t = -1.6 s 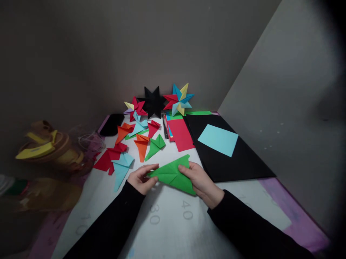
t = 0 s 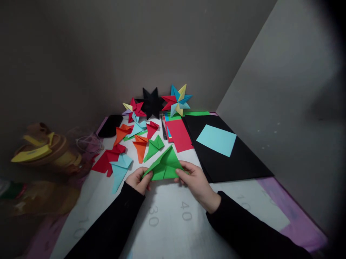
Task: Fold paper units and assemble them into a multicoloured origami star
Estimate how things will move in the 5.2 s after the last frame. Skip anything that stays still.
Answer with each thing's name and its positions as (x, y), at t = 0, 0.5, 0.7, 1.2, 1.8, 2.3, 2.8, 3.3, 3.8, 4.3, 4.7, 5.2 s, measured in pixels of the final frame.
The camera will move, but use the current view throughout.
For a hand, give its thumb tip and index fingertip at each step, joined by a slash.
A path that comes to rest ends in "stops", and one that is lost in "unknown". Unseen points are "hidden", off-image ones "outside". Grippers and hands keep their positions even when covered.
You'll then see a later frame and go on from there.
green folded paper unit: (166, 165) (164, 166) (162, 165) (163, 163) (163, 165) (159, 175) (160, 184) (157, 181) (161, 169) (162, 177) (164, 179) (160, 173)
left hand: (152, 171)/(152, 177) (148, 169)/(148, 171) (147, 169)/(148, 170) (150, 171)/(149, 170) (151, 171)/(149, 169) (150, 173)/(150, 166) (149, 182)/(157, 176) (145, 182)/(154, 173) (156, 172)/(150, 164) (162, 174)/(157, 175) (164, 177)/(162, 177) (160, 173)/(157, 172)
right hand: (176, 170)/(172, 165) (178, 167)/(175, 167) (177, 169)/(173, 167) (176, 170)/(173, 164) (179, 167)/(176, 167) (171, 177)/(169, 173) (170, 180)/(168, 176) (168, 182)/(166, 177) (169, 178)/(169, 173) (166, 186)/(164, 180) (167, 180)/(166, 165) (166, 181)/(165, 177)

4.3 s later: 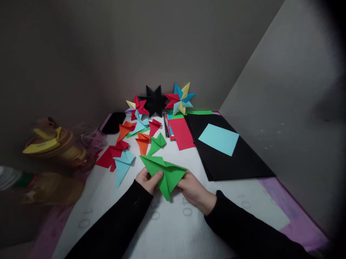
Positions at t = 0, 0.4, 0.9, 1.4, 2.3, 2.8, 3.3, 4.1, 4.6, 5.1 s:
green folded paper unit: (165, 173) (167, 175) (163, 169) (167, 160) (166, 168) (163, 173) (169, 189) (164, 181) (168, 181) (169, 181)
left hand: (165, 170)/(160, 171) (167, 173)/(164, 173) (162, 169)/(160, 169) (155, 167)/(150, 161) (161, 175)/(159, 177) (157, 177)/(160, 173) (157, 179)/(167, 173) (167, 179)/(161, 175) stops
right hand: (168, 181)/(166, 175) (170, 175)/(168, 162) (169, 177)/(167, 173) (180, 164)/(181, 164) (177, 171)/(172, 170) (174, 173)/(172, 168) (173, 180)/(170, 181) (171, 179)/(169, 181) (172, 177)/(171, 181) (174, 177)/(171, 180)

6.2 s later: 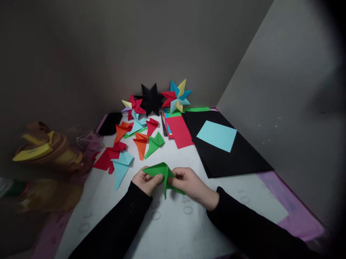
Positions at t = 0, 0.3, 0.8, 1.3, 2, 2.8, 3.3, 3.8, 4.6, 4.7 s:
green folded paper unit: (164, 175) (166, 171) (168, 189) (176, 198) (176, 197) (172, 175) (173, 177) (174, 179) stops
left hand: (164, 175)/(156, 173) (154, 169)/(147, 159) (162, 176)/(167, 174) (166, 196)/(170, 193) (168, 193)/(169, 191) (163, 177)/(155, 174) (165, 178)/(164, 179) (167, 181)/(163, 186) (167, 185)/(165, 192) (166, 183)/(164, 192)
right hand: (168, 180)/(174, 184) (173, 172)/(176, 181) (175, 185)/(181, 191) (179, 188)/(183, 192) (178, 187)/(181, 189) (175, 169)/(171, 161) (170, 176)/(171, 161) (168, 181)/(167, 161) (170, 176)/(171, 160) (169, 177)/(170, 160)

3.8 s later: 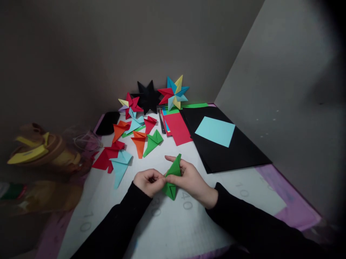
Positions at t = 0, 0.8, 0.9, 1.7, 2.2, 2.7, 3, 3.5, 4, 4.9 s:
green folded paper unit: (172, 176) (174, 176) (173, 176) (160, 163) (175, 174) (176, 174) (175, 176) (173, 178) (175, 179) (175, 185)
left hand: (166, 178)/(162, 183) (167, 182)/(165, 189) (165, 181)/(164, 189) (156, 170)/(153, 179) (164, 180)/(165, 179) (161, 178)/(163, 182) (161, 178)/(162, 183) (164, 177)/(164, 179) (165, 178)/(166, 175) (170, 186)/(166, 186)
right hand: (166, 178)/(166, 159) (169, 173)/(170, 157) (168, 174)/(169, 157) (177, 162)/(179, 150) (172, 168)/(171, 168) (172, 169)/(171, 168) (170, 170)/(171, 171) (172, 168)/(173, 172) (172, 167)/(173, 171) (169, 174)/(171, 176)

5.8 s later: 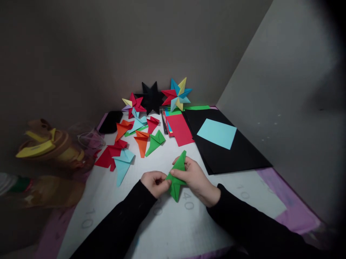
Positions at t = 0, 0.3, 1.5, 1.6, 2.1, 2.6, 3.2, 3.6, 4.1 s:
green folded paper unit: (176, 177) (173, 172) (161, 143) (161, 148) (150, 144) (144, 141) (166, 151) stops
left hand: (169, 181)/(168, 186) (166, 178)/(164, 184) (160, 152)/(156, 159) (161, 155)/(155, 162) (149, 150)/(146, 158) (148, 149)/(144, 158) (163, 157)/(157, 165) (163, 158)/(161, 163) (161, 156)/(161, 161)
right hand: (171, 171)/(175, 165) (168, 177)/(171, 163) (160, 154)/(160, 153) (160, 157)/(159, 156) (163, 166)/(164, 159) (156, 156)/(159, 160) (164, 157)/(162, 156) (166, 155)/(167, 155) (165, 158)/(165, 157)

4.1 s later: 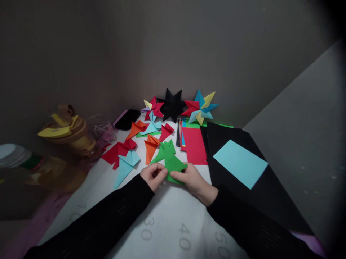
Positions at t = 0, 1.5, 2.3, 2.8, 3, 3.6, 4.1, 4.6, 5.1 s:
green folded paper unit: (173, 166) (166, 178) (166, 177) (166, 175) (173, 164) (165, 154) (165, 160) (168, 179) (167, 176)
left hand: (167, 170)/(165, 174) (150, 155)/(149, 158) (160, 160)/(166, 165) (144, 148)/(153, 149) (165, 165)/(163, 167) (163, 166)/(158, 176) (170, 172)/(169, 177) (165, 167)/(163, 170) (166, 169)/(162, 173)
right hand: (171, 174)/(170, 172) (170, 190)/(174, 189) (169, 188)/(172, 187) (169, 187)/(171, 187) (170, 175)/(170, 172) (172, 168)/(175, 175) (173, 171)/(170, 170) (173, 167)/(179, 172) (173, 168)/(180, 174)

